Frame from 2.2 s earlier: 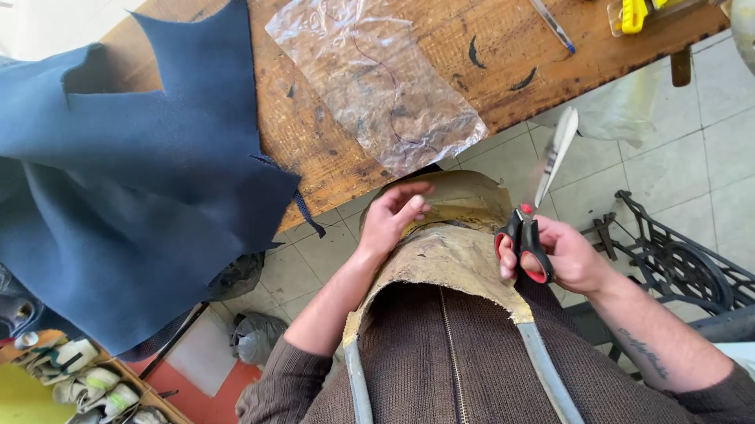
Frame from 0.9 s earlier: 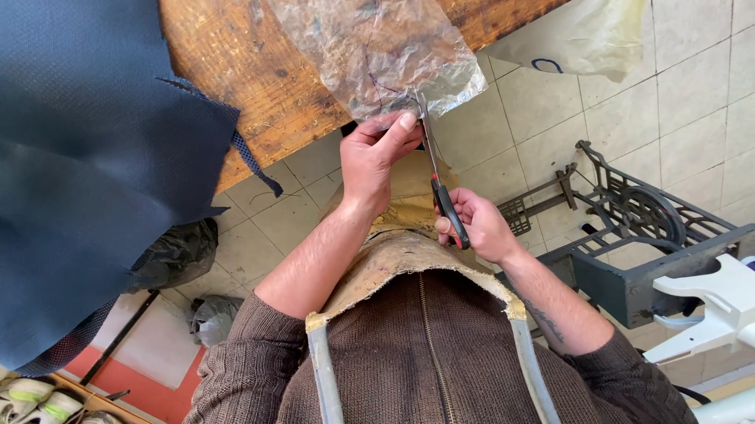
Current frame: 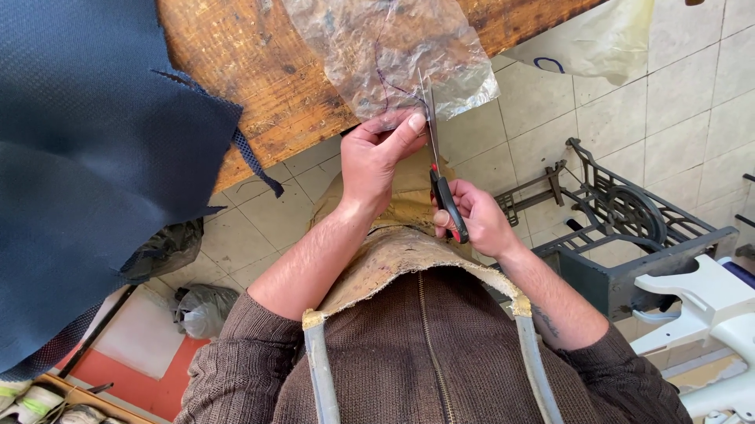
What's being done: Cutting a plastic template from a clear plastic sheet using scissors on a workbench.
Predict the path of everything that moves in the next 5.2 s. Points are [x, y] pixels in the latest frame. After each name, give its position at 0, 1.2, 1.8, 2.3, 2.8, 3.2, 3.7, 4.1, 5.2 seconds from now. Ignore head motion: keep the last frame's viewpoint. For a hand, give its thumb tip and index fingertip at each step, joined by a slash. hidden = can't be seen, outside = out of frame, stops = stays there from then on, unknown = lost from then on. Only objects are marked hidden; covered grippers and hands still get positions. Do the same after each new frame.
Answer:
clear plastic sheet with drawn outline: [389, 45] [390, 55] [387, 61] [386, 67] [381, 68] [376, 70] [372, 73] [371, 74] [363, 74]
left hand: [423, 117]/[413, 109] [418, 119]/[411, 113] [415, 123]/[410, 117] [415, 127]/[411, 123] [409, 131]/[404, 127] [406, 132]/[401, 127] [401, 133]/[398, 125] [395, 132]/[394, 128] [387, 132]/[388, 130]
right hand: [432, 217]/[435, 202] [430, 219]/[433, 207] [428, 221]/[434, 211] [430, 221]/[433, 209] [432, 224]/[436, 210] [432, 223]/[437, 209] [438, 219]/[444, 207] [440, 220]/[445, 208] [455, 216]/[462, 204]

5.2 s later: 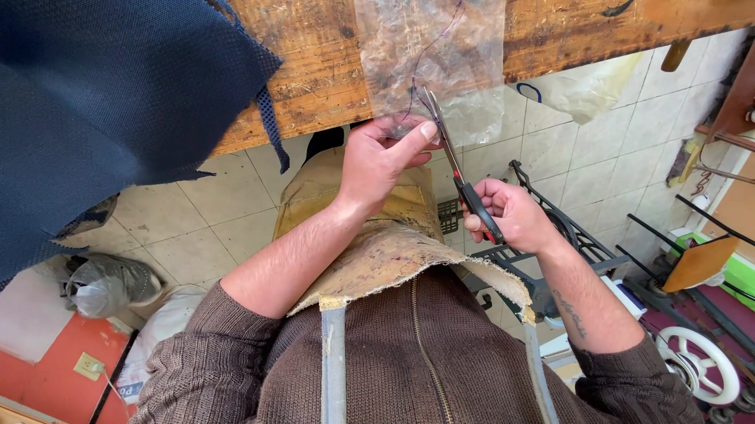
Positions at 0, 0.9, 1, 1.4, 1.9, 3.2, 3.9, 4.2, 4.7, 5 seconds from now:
black and red scissors: [458, 175] [465, 171] [465, 170] [469, 168] [469, 164] [466, 162] [461, 159] stops
right hand: [463, 222]/[467, 210] [478, 219]/[480, 201] [477, 218]/[480, 201] [484, 216]/[488, 198] [486, 213]/[488, 194] [484, 210]/[486, 193] [480, 208]/[482, 191] stops

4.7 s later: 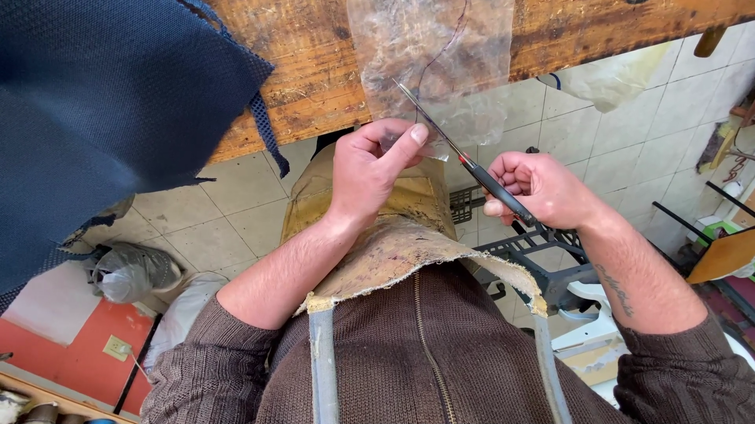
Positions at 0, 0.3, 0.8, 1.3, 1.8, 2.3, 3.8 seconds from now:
black and red scissors: [465, 159] [466, 159] [464, 159] [459, 163] [456, 172] stops
right hand: [484, 212]/[487, 191] [483, 212]/[487, 193] [483, 213]/[487, 194] [472, 213]/[475, 195] [471, 222]/[470, 206] [468, 223]/[469, 206] [465, 225]/[464, 209]

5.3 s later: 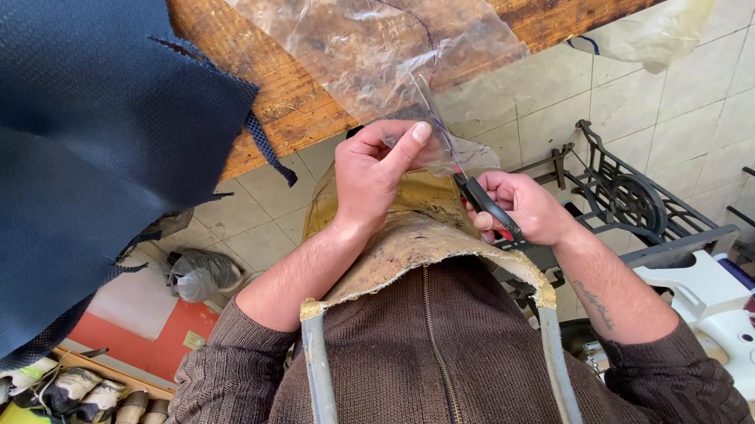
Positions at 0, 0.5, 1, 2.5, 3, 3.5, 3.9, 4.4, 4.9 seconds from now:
left hand: [432, 128]/[429, 125] [432, 128]/[430, 126] [438, 132]/[435, 130] [437, 129]/[435, 128] [444, 132]/[440, 134] [444, 132]/[440, 126] [440, 118]/[441, 118] [451, 124]/[447, 118] [451, 122]/[447, 116]

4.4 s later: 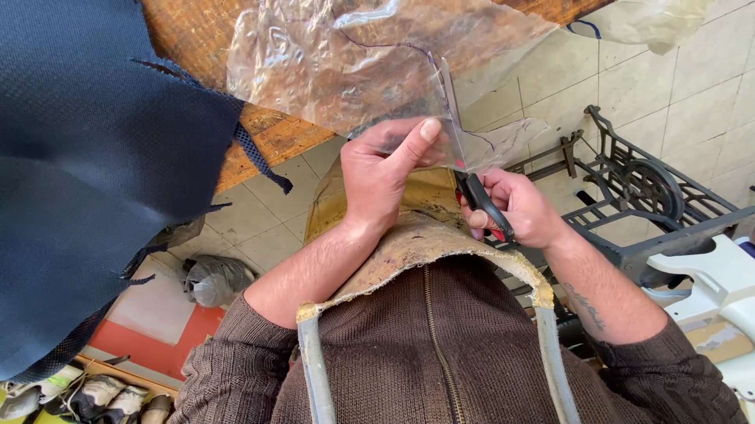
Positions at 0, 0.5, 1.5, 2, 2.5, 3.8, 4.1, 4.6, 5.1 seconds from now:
clear plastic sheet with drawn outline: [382, 68] [382, 66] [381, 69] [381, 74] [385, 77] [388, 77] [389, 78] [394, 77] [397, 77]
left hand: [438, 125]/[434, 119] [437, 123]/[433, 117] [444, 133]/[438, 129] [444, 140]/[439, 136] [440, 146]/[435, 142] [430, 154]/[426, 151] [429, 155]/[426, 153] [430, 158]/[426, 155] [429, 163]/[425, 160]
right hand: [468, 220]/[464, 200] [465, 219]/[462, 200] [463, 215]/[461, 195] [462, 218]/[466, 198] [466, 217]/[464, 196] [475, 215]/[473, 198] [476, 217]/[476, 199] [478, 217]/[481, 201] [479, 215]/[482, 200]

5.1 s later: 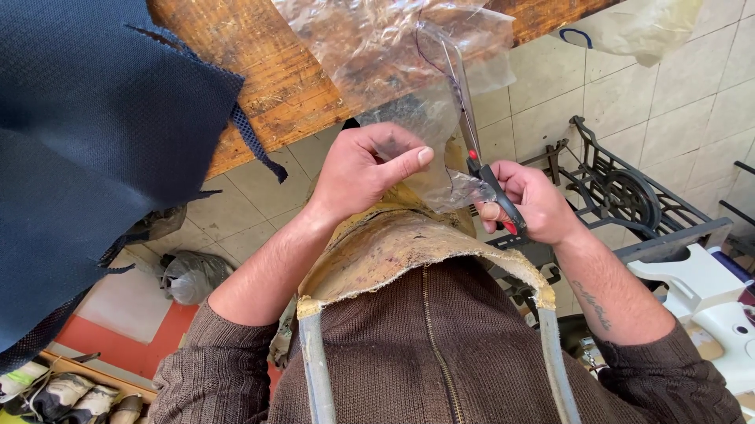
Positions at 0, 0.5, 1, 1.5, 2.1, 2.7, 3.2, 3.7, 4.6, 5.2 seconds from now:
clear plastic sheet with drawn outline: [403, 64] [408, 62] [408, 64] [409, 66] [407, 62] [406, 62] [409, 63] [409, 62] [412, 59] [419, 60]
left hand: [432, 154]/[427, 151] [427, 157]/[422, 152] [421, 159]/[416, 154] [416, 142]/[418, 103] [420, 131]/[417, 100] [416, 129]/[414, 100] [418, 131]/[417, 103] stops

